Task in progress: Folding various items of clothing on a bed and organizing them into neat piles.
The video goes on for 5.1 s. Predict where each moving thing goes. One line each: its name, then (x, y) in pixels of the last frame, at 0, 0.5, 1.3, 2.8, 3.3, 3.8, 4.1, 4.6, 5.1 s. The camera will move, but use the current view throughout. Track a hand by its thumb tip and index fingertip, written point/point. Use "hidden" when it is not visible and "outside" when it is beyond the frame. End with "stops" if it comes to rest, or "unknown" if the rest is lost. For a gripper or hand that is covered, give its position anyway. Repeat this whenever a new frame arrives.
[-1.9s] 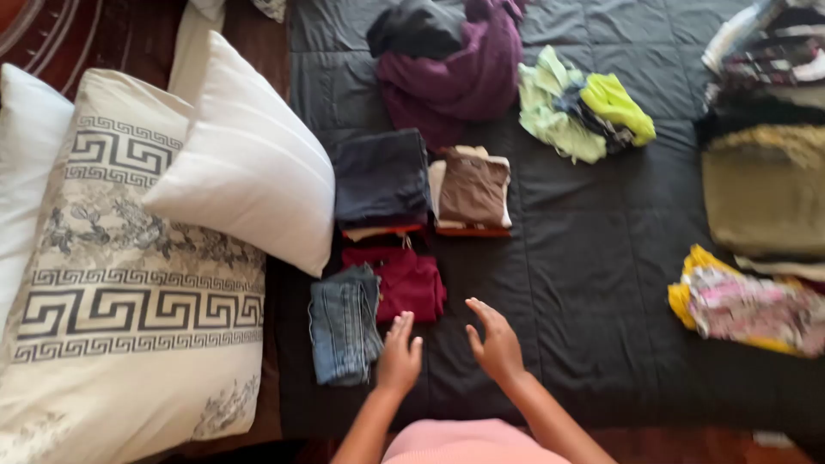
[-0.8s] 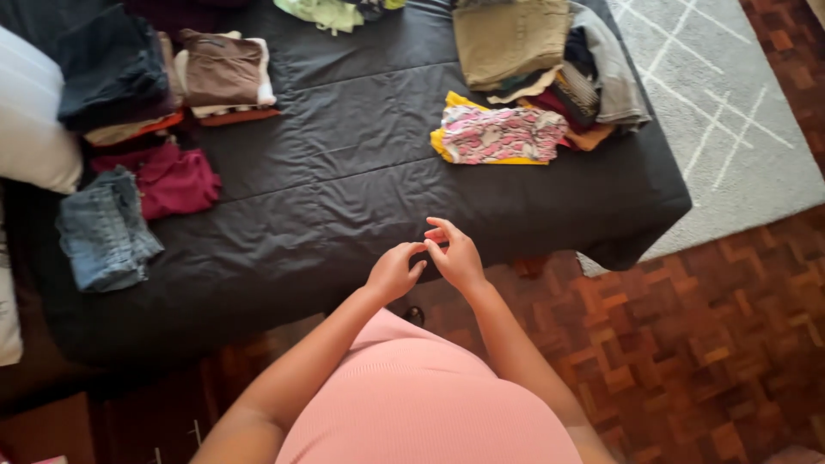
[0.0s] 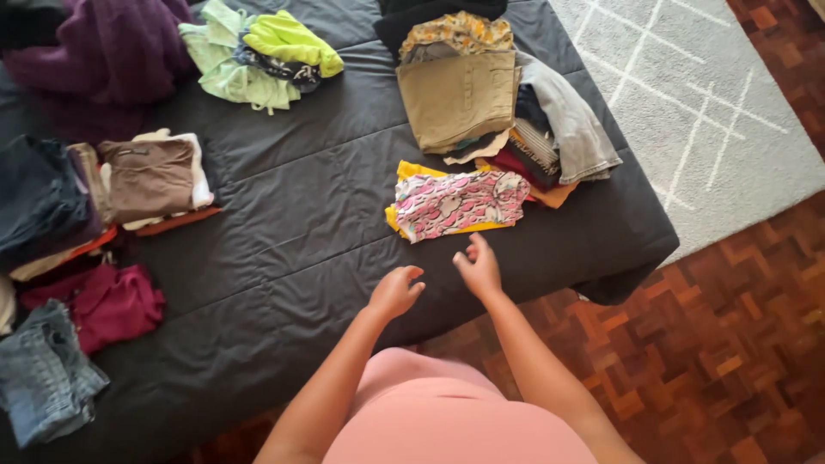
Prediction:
pink patterned shorts: (459, 204) (446, 196) (394, 205) (264, 259) (255, 241) (289, 231) (279, 211) (298, 228) (306, 208)
left hand: (422, 284)/(419, 272) (430, 265)/(424, 258) (374, 178)/(369, 166) (201, 271)/(183, 264) (182, 258)/(150, 253) (214, 220)/(201, 229) (289, 202)/(275, 208) (279, 231)/(283, 210) (292, 229)/(250, 186)
right hand: (454, 260)/(467, 236) (484, 184)/(500, 178) (416, 245)/(417, 196) (343, 227)/(316, 211) (336, 188)/(340, 176) (340, 166)/(342, 154) (293, 224)/(289, 199) (316, 227)/(293, 148) (327, 190)/(320, 175)

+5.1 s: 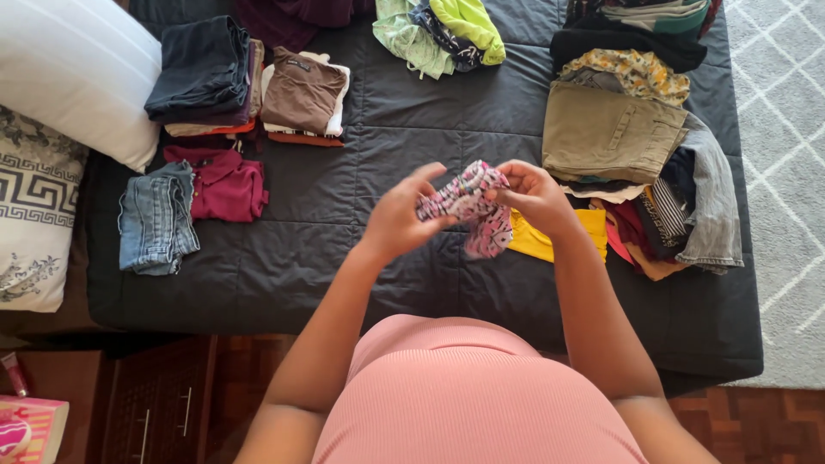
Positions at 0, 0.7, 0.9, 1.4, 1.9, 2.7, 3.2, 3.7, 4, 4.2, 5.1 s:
pink patterned shorts: (472, 204) (415, 239) (414, 243) (415, 238) (431, 232) (421, 250) (426, 264) (401, 298) (375, 303) (334, 292) (199, 91)
left hand: (452, 217)/(434, 164) (355, 232)/(353, 228) (358, 246)/(351, 245) (369, 227)/(353, 222) (420, 270)/(410, 237) (392, 270)/(377, 262) (397, 277)/(407, 270) (371, 279)/(377, 258) (341, 290)/(362, 282) (295, 274)/(311, 260) (177, 55)/(195, 59)
right hand: (491, 194)/(489, 178) (458, 204)/(456, 191) (463, 267)/(454, 245) (433, 281)/(434, 262) (436, 218)/(432, 215) (427, 260)/(437, 263) (441, 262)/(430, 251) (417, 305)/(400, 281) (391, 304)/(371, 278) (357, 293)/(343, 266) (213, 86)/(218, 77)

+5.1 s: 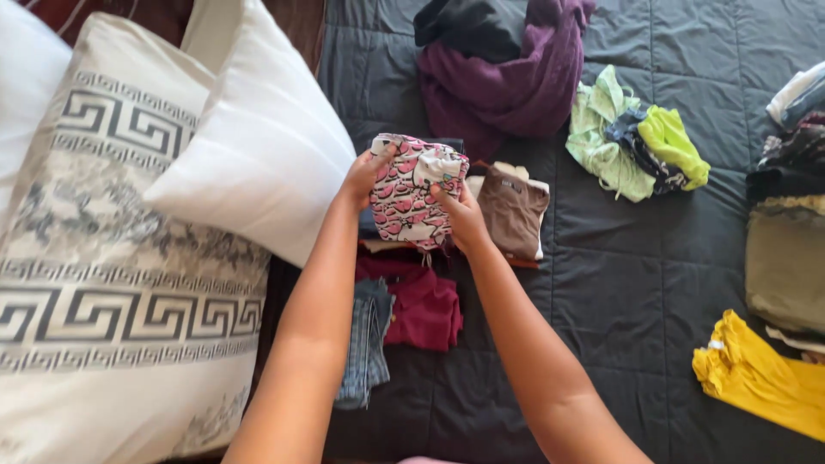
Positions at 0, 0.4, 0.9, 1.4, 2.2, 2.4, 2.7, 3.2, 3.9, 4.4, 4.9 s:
pink patterned shorts: (415, 191) (404, 192) (339, 149) stops
yellow crop top: (763, 376) (763, 376) (763, 376) (763, 376) (763, 376) (763, 376) (763, 376) (763, 376) (773, 411) outside outside
left hand: (393, 146)/(401, 148) (388, 174)/(372, 180) (410, 210)/(381, 177) (410, 209)/(378, 179) (505, 424)/(514, 401) (521, 421)/(523, 402) (572, 422)/(570, 404) (636, 393)/(618, 379) (680, 411)/(685, 405) (701, 436)/(717, 433) outside
right hand: (435, 190)/(434, 175) (426, 189)/(433, 194) (403, 174)/(400, 148) (402, 169)/(401, 140) (500, 435)/(498, 412) (532, 442)/(532, 425) (579, 427)/(580, 410) (728, 400)/(749, 385) outside/(765, 460) outside outside

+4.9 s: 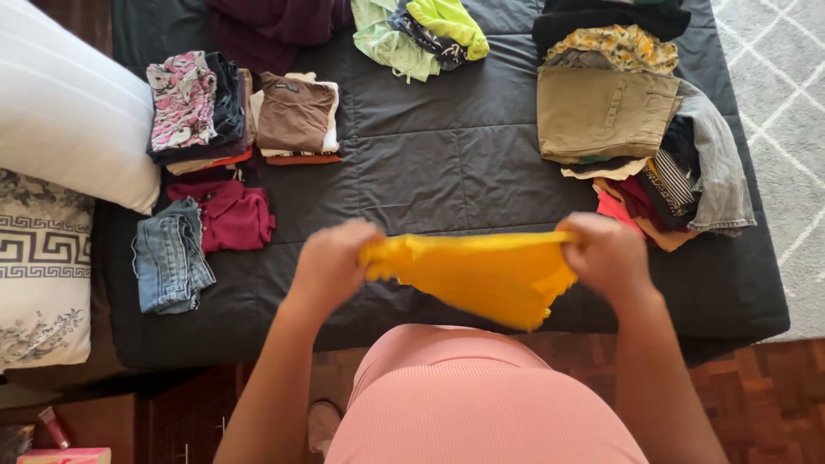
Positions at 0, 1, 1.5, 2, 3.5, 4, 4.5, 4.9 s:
yellow crop top: (470, 271) (428, 198) (427, 206) (422, 205) (421, 223) (412, 228) (409, 239) (409, 245)
left hand: (372, 255)/(378, 241) (368, 238)/(368, 229) (374, 267)/(368, 259) (363, 260)/(365, 252) (382, 262)/(369, 254) (363, 224)/(353, 228) (350, 174)/(344, 177) (355, 177)/(353, 180)
right hand: (568, 240)/(561, 233) (476, 242)/(482, 244) (486, 246)/(495, 253) (483, 245)/(481, 252) (462, 253)/(463, 255) (469, 206)/(470, 209) (455, 171)/(465, 159) (398, 173)/(404, 173)

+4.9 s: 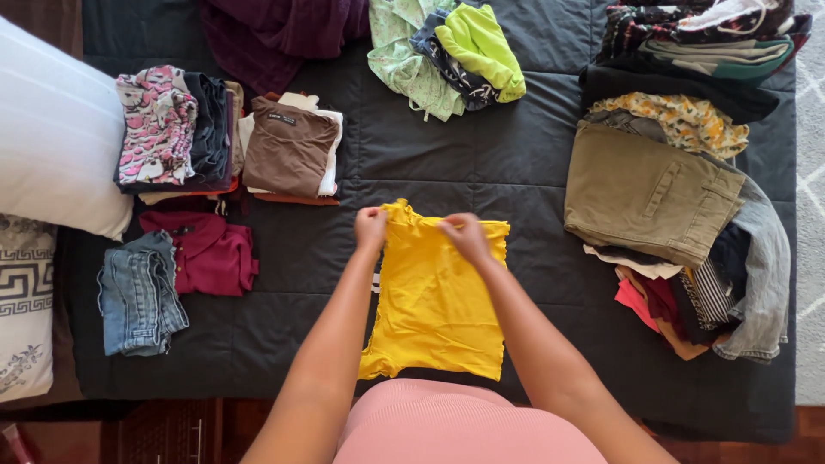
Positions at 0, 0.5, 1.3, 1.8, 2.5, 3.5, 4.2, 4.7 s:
yellow crop top: (437, 295) (438, 299) (444, 285) (445, 282) (450, 280) (464, 283) (472, 282) (468, 299)
left hand: (385, 207)/(383, 209) (388, 220)/(385, 219) (378, 205)/(388, 200) (375, 201)/(359, 193) (394, 202)/(398, 190) (431, 317)/(424, 286) (409, 355)/(414, 342) (385, 375)/(394, 367)
right hand: (438, 223)/(445, 221) (411, 203)/(413, 212) (407, 179)/(408, 187) (438, 194)/(430, 180) (507, 222)/(509, 209) (523, 286)/(529, 265) (507, 366)/(494, 351) (514, 379)/(506, 377)

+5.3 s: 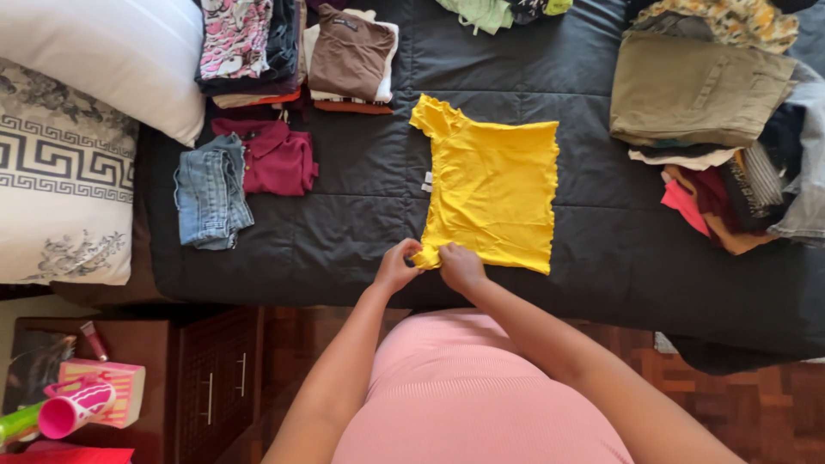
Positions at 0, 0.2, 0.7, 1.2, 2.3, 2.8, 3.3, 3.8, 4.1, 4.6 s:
yellow crop top: (491, 189) (490, 191) (487, 193) (488, 195) (480, 192) (480, 192) (483, 192) (484, 165) stops
left hand: (426, 267)/(421, 247) (426, 264)/(422, 250) (418, 261)/(427, 252) (421, 247)/(432, 249) (402, 254)/(381, 249) (394, 271)/(380, 257) (424, 259)/(435, 239) (431, 164)/(427, 165) (426, 156)/(423, 154) (475, 211)/(466, 195)
right hand: (441, 261)/(441, 250) (448, 261)/(448, 260) (440, 263)/(445, 263) (432, 262)/(432, 262) (509, 270)/(509, 257) (529, 274)/(535, 265) (530, 256)/(523, 243) (535, 189)/(537, 187) (541, 187)/(546, 186) (547, 182)/(552, 182)

